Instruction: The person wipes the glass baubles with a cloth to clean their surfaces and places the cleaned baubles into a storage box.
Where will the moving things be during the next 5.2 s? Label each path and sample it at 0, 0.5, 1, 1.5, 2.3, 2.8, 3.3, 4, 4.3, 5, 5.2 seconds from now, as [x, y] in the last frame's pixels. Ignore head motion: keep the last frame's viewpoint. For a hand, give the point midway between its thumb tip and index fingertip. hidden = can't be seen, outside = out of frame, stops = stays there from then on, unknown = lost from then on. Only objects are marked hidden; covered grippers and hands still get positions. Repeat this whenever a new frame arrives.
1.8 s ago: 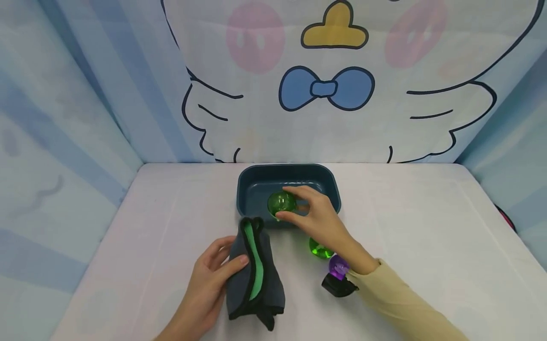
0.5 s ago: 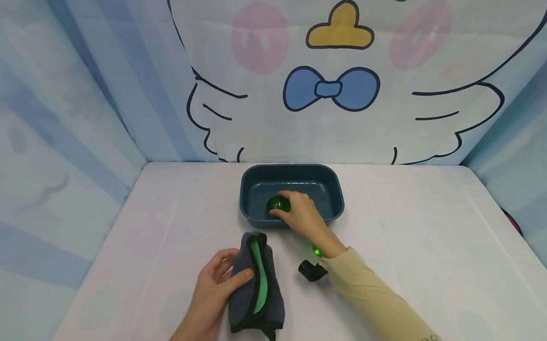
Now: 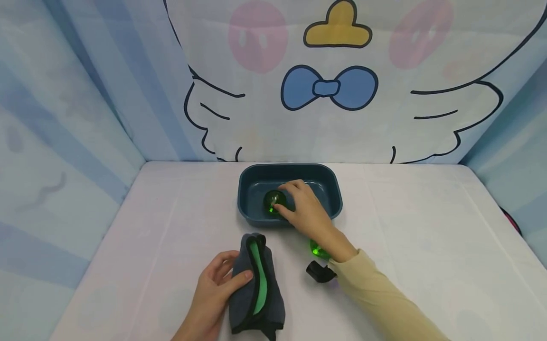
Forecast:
green glass ball: [274, 202] [259, 208] stops
green glass ball: [319, 249] [319, 249] [319, 249] [319, 249] [328, 241] [326, 240] [320, 239] [305, 242] [302, 239] [303, 231] [301, 231]
gray and green cleaning cloth: [257, 285] [262, 285] [256, 283] [258, 284] [262, 291] [262, 288] [263, 284] [271, 266] [279, 263] [287, 251] [283, 250]
left hand: [251, 257] [255, 257] [252, 255] [253, 257] [256, 265] [256, 262] [255, 255] [265, 241] [271, 235] [282, 226] [282, 223]
right hand: [278, 198] [286, 203] [297, 226] [319, 242] [323, 240] [321, 239] [316, 240] [305, 244] [299, 244] [300, 233] [299, 232]

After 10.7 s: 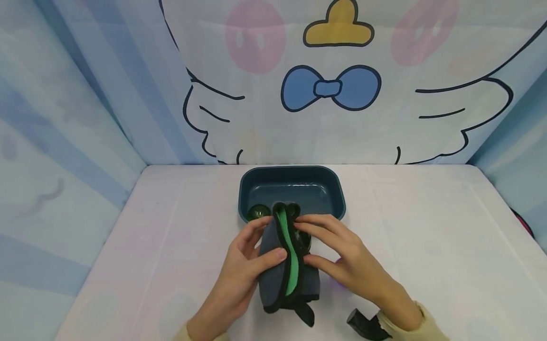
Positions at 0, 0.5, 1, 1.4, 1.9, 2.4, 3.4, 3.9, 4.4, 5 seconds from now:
left hand: [281, 230] [281, 231] [285, 234] [283, 233] [285, 235] [284, 236] [283, 235] [287, 237] [285, 236] [287, 240]

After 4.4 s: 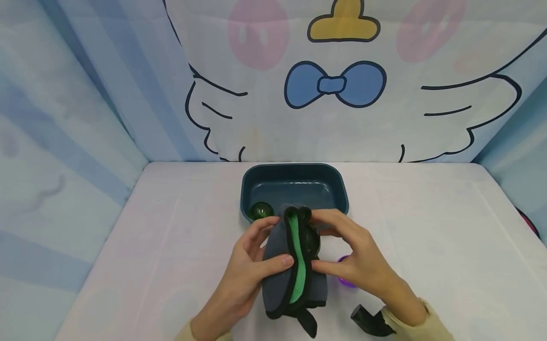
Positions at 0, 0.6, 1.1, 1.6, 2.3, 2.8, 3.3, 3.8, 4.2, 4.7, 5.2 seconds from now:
green glass ball: [311, 241] [314, 243] [305, 237] [307, 237] [308, 234] [303, 234] [304, 236] [302, 235] [303, 235] [300, 230] [302, 234]

